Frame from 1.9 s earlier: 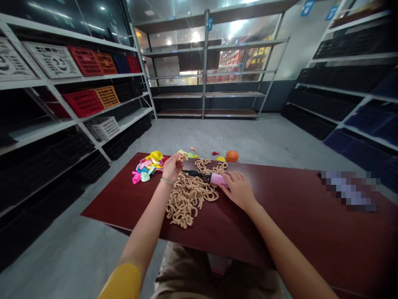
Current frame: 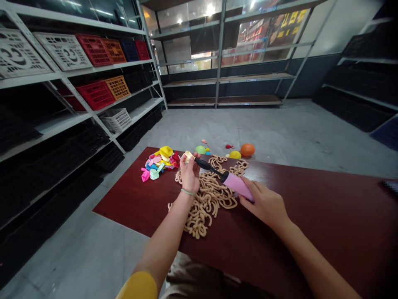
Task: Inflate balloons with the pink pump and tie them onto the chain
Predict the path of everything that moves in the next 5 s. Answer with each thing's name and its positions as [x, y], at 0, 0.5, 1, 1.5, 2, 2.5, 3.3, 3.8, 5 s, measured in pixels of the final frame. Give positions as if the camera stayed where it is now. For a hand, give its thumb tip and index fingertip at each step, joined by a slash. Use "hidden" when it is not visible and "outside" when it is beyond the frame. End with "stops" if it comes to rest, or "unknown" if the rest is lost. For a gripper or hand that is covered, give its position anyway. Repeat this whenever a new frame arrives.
pink hand pump with black nozzle: [230, 179] [230, 181] [224, 181] [234, 174] [244, 172] [229, 172] [233, 172] [231, 175] [236, 173]
pale yellow balloon: [189, 155] [192, 155] [184, 160] [191, 113] [222, 106] [173, 98] [180, 94] [204, 124] [169, 153]
left hand: [192, 158]/[188, 154] [198, 158]/[197, 156] [190, 156]/[197, 157] [206, 124]/[210, 133] [238, 126]/[235, 135] [196, 109]/[194, 121] [206, 114]/[205, 126] [221, 140]/[218, 150] [190, 154]/[189, 159]
right hand: [243, 193]/[242, 178] [241, 194]/[240, 178] [233, 195]/[236, 178] [238, 191]/[242, 177] [241, 188]/[247, 177] [236, 192]/[239, 177] [238, 191]/[241, 178] [236, 193]/[241, 178] [259, 183]/[258, 170]

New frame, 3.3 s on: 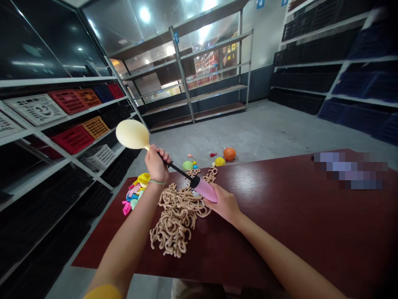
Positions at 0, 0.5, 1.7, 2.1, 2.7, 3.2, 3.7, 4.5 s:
pink hand pump with black nozzle: [197, 183] [198, 186] [205, 181] [204, 184] [204, 183] [199, 181] [203, 183] [199, 184]
pale yellow balloon: [132, 135] [163, 149] [143, 180] [162, 175] [147, 175] [130, 166] [158, 166] [149, 162]
left hand: [157, 144]/[159, 152] [178, 159]/[178, 168] [163, 176]/[163, 180] [183, 174]/[184, 179] [168, 173]/[173, 178] [156, 166]/[158, 170] [176, 168]/[179, 172] [169, 164]/[171, 170]
right hand: [208, 198]/[208, 185] [207, 200]/[209, 185] [226, 185]/[221, 174] [220, 189]/[215, 177] [222, 188]/[218, 177] [219, 190]/[215, 177] [220, 190]/[217, 179] [217, 192]/[216, 181]

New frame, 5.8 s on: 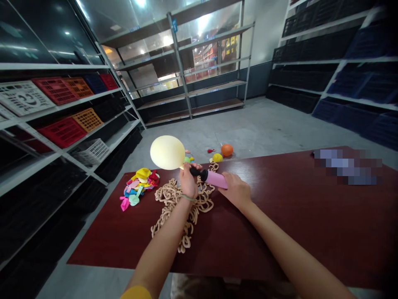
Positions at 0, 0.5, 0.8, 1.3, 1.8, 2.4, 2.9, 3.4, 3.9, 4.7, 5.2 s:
pink hand pump with black nozzle: [209, 177] [202, 176] [208, 179] [204, 177] [200, 181] [205, 179] [202, 175] [203, 181] [206, 176] [205, 176] [203, 179]
pale yellow balloon: [167, 153] [134, 147] [164, 157] [134, 162] [137, 167] [158, 158] [126, 150] [146, 161] [137, 161] [135, 154] [138, 154]
left hand: [187, 162]/[188, 167] [159, 154]/[159, 161] [185, 165]/[186, 172] [161, 161]/[160, 167] [161, 165]/[161, 171] [184, 165]/[184, 171] [159, 150]/[159, 158] [174, 161]/[172, 168] [170, 156]/[172, 162] [167, 153]/[168, 160] [171, 157]/[171, 162]

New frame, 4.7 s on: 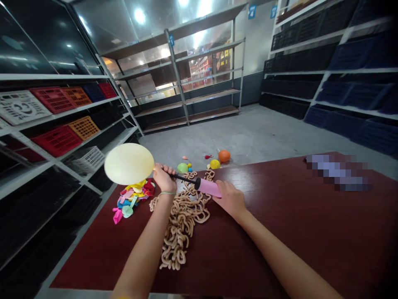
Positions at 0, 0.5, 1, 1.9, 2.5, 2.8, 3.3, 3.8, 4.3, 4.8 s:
pale yellow balloon: [129, 164] [132, 163] [151, 164] [155, 162] [119, 155] [159, 150] [115, 138] [145, 157] [134, 157] [107, 160]
left hand: [162, 162]/[163, 169] [166, 165]/[165, 171] [176, 162]/[177, 169] [179, 161]/[182, 169] [155, 155]/[158, 163] [184, 162]/[186, 170] [153, 149]/[153, 157] [175, 164]/[176, 171] [170, 159]/[170, 168] [153, 158]/[153, 166]

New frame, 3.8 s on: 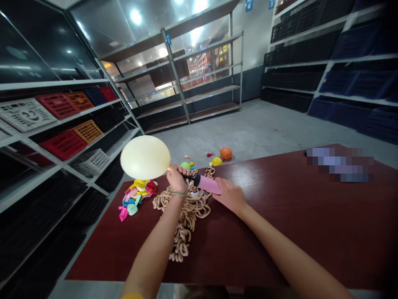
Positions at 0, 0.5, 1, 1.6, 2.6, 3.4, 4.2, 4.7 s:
pale yellow balloon: [146, 157] [136, 157] [110, 161] [150, 162] [122, 165] [127, 166] [124, 167] [153, 160]
left hand: [175, 162]/[176, 170] [169, 158]/[170, 166] [153, 158]/[153, 165] [178, 166]/[178, 171] [161, 161]/[163, 168] [160, 160]/[166, 168] [159, 159]/[161, 167] [179, 159]/[183, 167]

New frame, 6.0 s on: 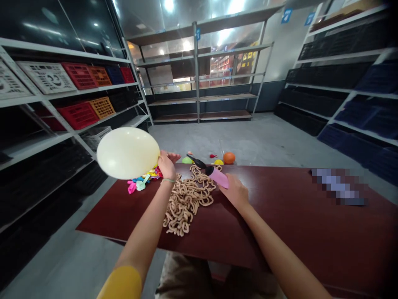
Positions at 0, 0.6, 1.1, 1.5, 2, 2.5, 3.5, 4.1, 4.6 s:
pink hand pump with black nozzle: [214, 174] [210, 181] [205, 183] stops
pale yellow balloon: [128, 153] [155, 156] [187, 148] [194, 153] [201, 157] [209, 158] [210, 159] [205, 155] [208, 157]
beige chain link: hidden hidden hidden hidden hidden hidden hidden [205, 189] [195, 161]
left hand: [164, 152]/[170, 157] [177, 167]/[181, 178] [192, 173]/[191, 187] [196, 178]/[196, 187] [197, 181]/[195, 191] [193, 174]/[189, 183] [187, 170]/[190, 173] [193, 172]/[196, 176] [195, 174]/[197, 179]
right hand: [221, 184]/[225, 177] [218, 189]/[221, 179] [217, 187]/[215, 178] [203, 180]/[193, 177] [201, 180]/[191, 177] [201, 174]/[194, 175] [192, 198]/[186, 195] [208, 187]/[204, 185] [198, 157]/[198, 158]

